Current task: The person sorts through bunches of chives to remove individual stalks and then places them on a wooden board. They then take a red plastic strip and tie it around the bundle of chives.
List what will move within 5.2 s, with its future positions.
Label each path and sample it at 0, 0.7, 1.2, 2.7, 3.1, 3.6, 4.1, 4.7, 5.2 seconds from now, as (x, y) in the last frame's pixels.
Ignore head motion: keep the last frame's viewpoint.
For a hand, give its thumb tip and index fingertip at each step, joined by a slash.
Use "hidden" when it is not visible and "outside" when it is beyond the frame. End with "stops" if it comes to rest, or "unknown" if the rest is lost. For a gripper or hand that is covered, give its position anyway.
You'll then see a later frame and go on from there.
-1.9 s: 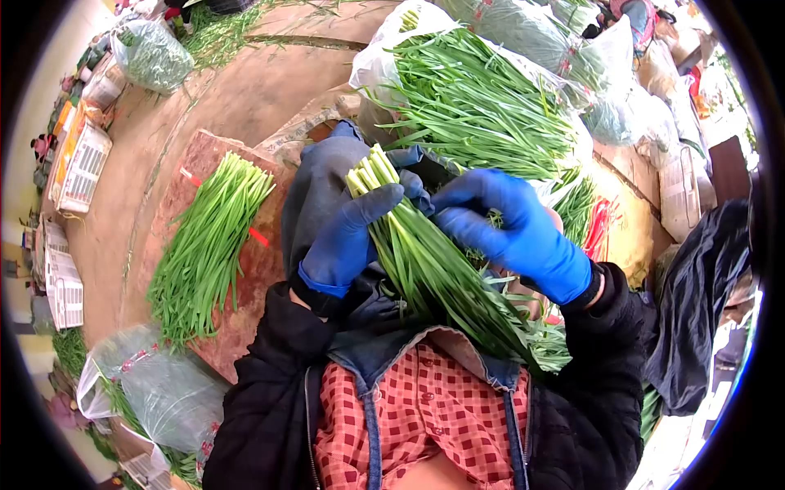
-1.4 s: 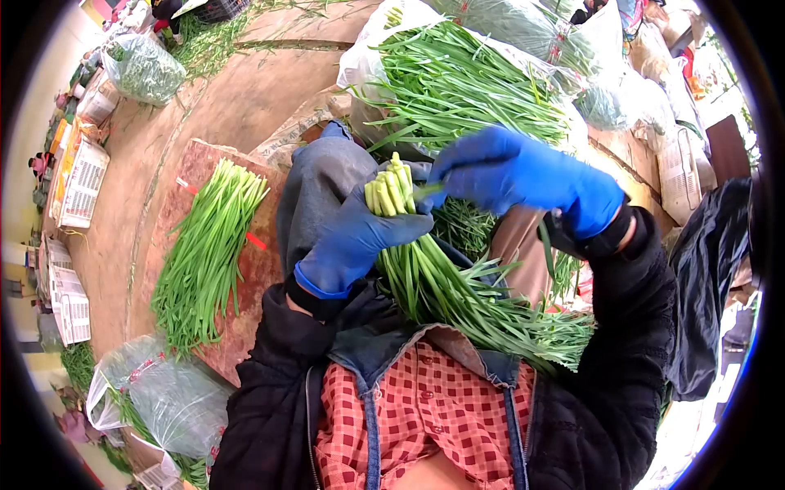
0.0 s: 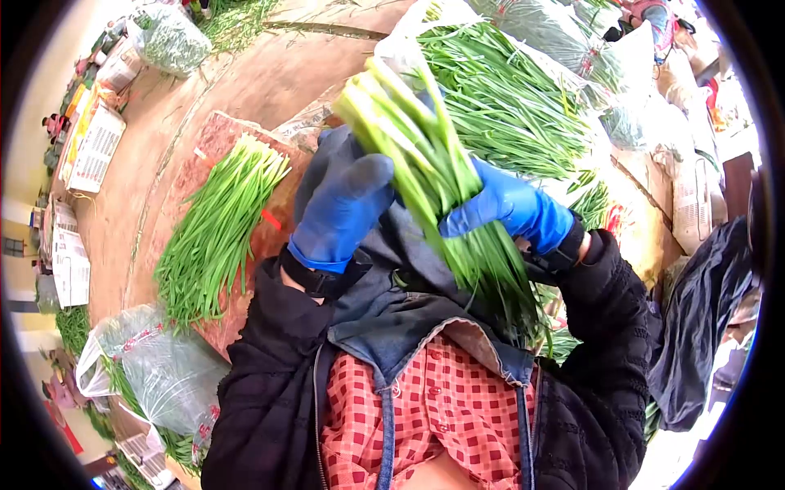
bunch of green chives: (446, 196) (420, 237) (421, 244) (353, 169) (347, 156) (148, 233) (89, 258) (226, 213) (213, 212)
left hand: (375, 155)/(412, 89) (408, 153)/(410, 116) (391, 174)/(394, 139) (344, 170)/(328, 127) (272, 109)/(293, 66) unknown
right hand: (440, 229)/(412, 196) (420, 206)/(431, 181) (544, 115)/(541, 116) (364, 224)/(352, 167) (453, 279)/(401, 240) (481, 219)/(498, 216) (374, 147)/(368, 142) (262, 182)/(259, 192) (254, 172)/(263, 177)

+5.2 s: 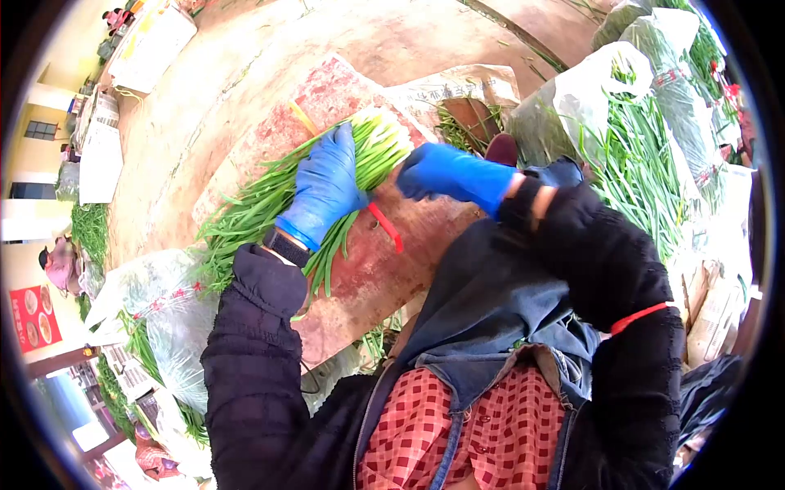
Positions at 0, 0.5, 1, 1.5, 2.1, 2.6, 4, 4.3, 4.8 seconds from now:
bunch of green chives: (307, 186) (295, 184) (273, 208) (267, 221) (556, 230) stops
left hand: (369, 183)/(345, 119) (364, 180)/(334, 130) (352, 185)/(309, 136) (350, 189)/(306, 144) (362, 201)/(326, 134) (380, 217)/(343, 124) (660, 319)/(667, 311) (632, 322)/(635, 317) (637, 291)/(651, 269)
right hand: (399, 179)/(404, 184) (379, 156)/(344, 101) (376, 170)/(329, 121) (326, 141)/(338, 137) (510, 98)/(492, 74) (632, 251)/(620, 235) (640, 352)/(635, 348) (642, 320)/(642, 325) (644, 295)/(652, 311)

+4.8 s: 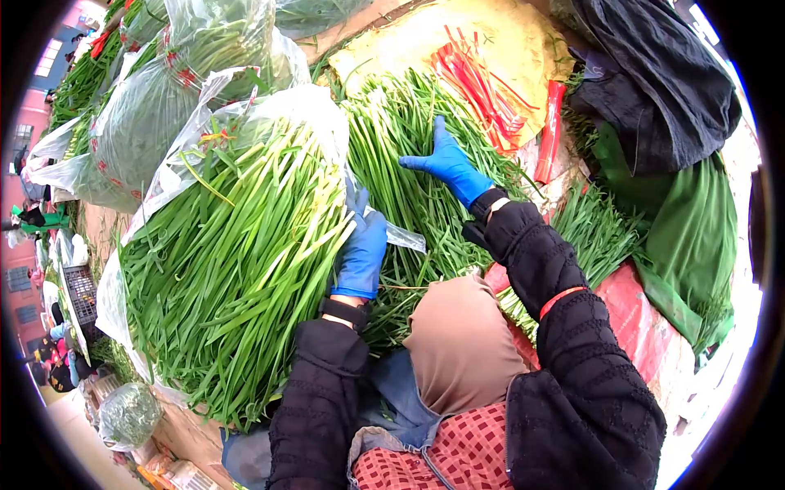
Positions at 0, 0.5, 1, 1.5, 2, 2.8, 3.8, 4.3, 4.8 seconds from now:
bunch of green chives: (383, 159) (383, 159) (372, 156) (398, 154) (383, 184) (391, 198) (393, 212) (350, 228) (202, 270)
left hand: (378, 215)/(344, 179) (382, 219)/(348, 179) (382, 217)/(348, 182) (397, 206)/(356, 175) (416, 179)/(387, 156) (424, 188)/(387, 154) (418, 196)/(397, 177) (368, 206)/(327, 157) unknown
right hand: (402, 160)/(443, 114) (362, 188)/(402, 130) (366, 176)/(397, 127) (402, 162)/(414, 130) (391, 208)/(395, 168) (409, 176)/(389, 157) (411, 183)/(393, 159) (399, 181)/(382, 165) (459, 151)/(443, 133)

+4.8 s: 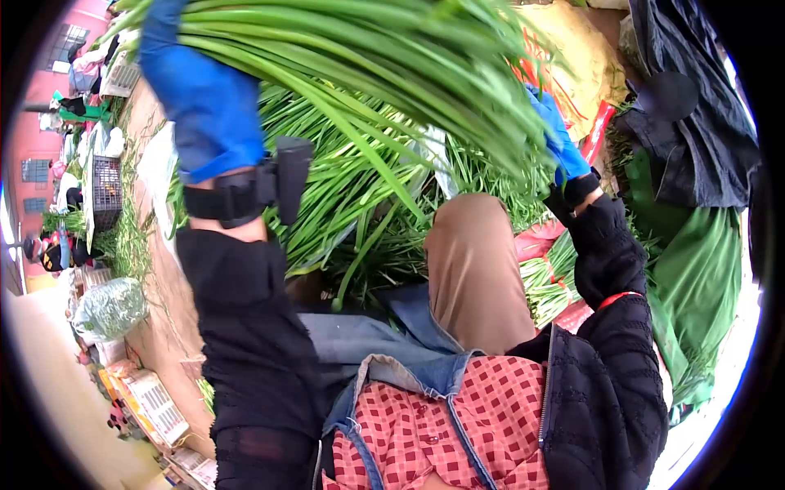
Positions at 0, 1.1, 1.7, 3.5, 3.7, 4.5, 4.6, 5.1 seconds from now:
bunch of green chives: (362, 61) (268, 422) (265, 430) (242, 409) (238, 403) (271, 405) (274, 414) (287, 423)
loose handful of long chives: hidden (291, 163) (291, 163) (263, 128) (259, 130) (267, 147) (267, 151) (270, 158)
left hand: outside (158, 487)/(139, 466) outside/(145, 467) (153, 454)/(151, 456) (154, 447)/(141, 451) (161, 450)/(144, 423) (163, 456)/(144, 429) (175, 463)/(157, 436)
right hand: (526, 84)/(514, 80) (371, 119)/(369, 134) (410, 175)/(386, 142) (235, 145)/(227, 146) (230, 141)/(230, 142) (269, 155)/(218, 146) (279, 157)/(223, 150) (313, 188)/(241, 168)

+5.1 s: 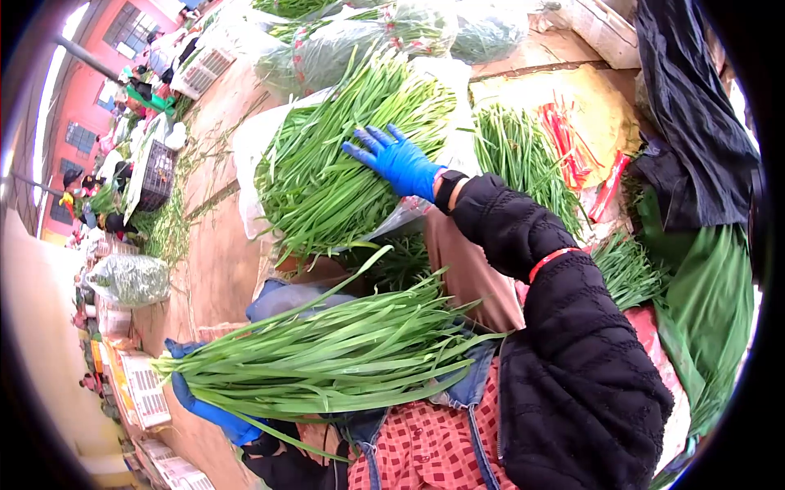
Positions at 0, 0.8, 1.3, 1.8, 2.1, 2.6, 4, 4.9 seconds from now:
bunch of green chives: (321, 359) (297, 361) (285, 350) (308, 348) (286, 359) (290, 380) (285, 334) (282, 333)
loose handful of long chives: (356, 153) (378, 151) (353, 152) (360, 140) stops
left hand: (176, 370)/(173, 335) (177, 377)/(171, 345) (178, 364)/(176, 334) (173, 335)/(175, 290) (225, 330)/(219, 287) (254, 347)/(241, 313) (219, 340)/(207, 278) (297, 345)/(291, 312)
right hand: (390, 173)/(346, 141) (352, 145)/(353, 145) (323, 157)/(304, 163) (230, 317)/(229, 248) (285, 382)/(247, 286) (284, 375)/(251, 307) (284, 351)/(259, 296) (263, 326)/(213, 332)

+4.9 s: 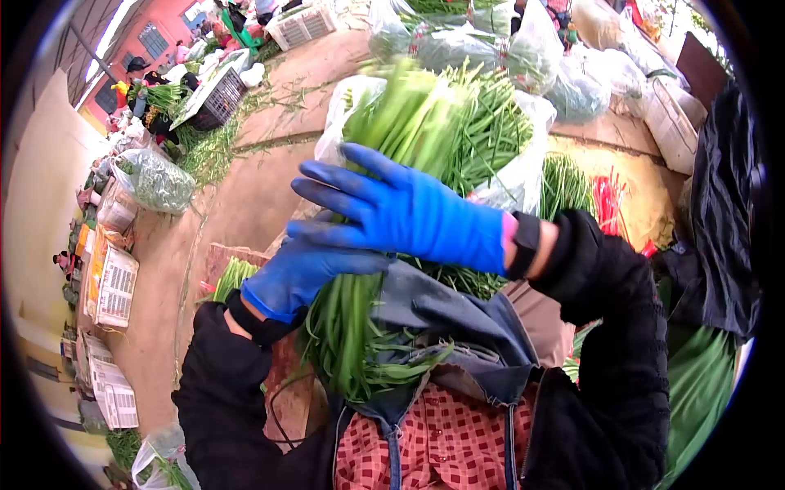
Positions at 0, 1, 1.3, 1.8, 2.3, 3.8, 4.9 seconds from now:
bunch of green chives: (374, 233) (331, 177) (346, 188) (319, 219) (305, 241) (293, 266) (297, 271)
left hand: (375, 256)/(381, 224) (345, 160)/(335, 139) (344, 168)/(336, 146) (218, 184)/(226, 164) (196, 232)/(211, 229) (195, 293)/(211, 281) (189, 294)/(206, 290)
right hand: (362, 217)/(316, 193) (390, 254)/(355, 197) (377, 245)/(354, 218) (432, 193)/(415, 191) (427, 190)/(411, 196) (434, 231)/(430, 223) (408, 221)/(403, 222)

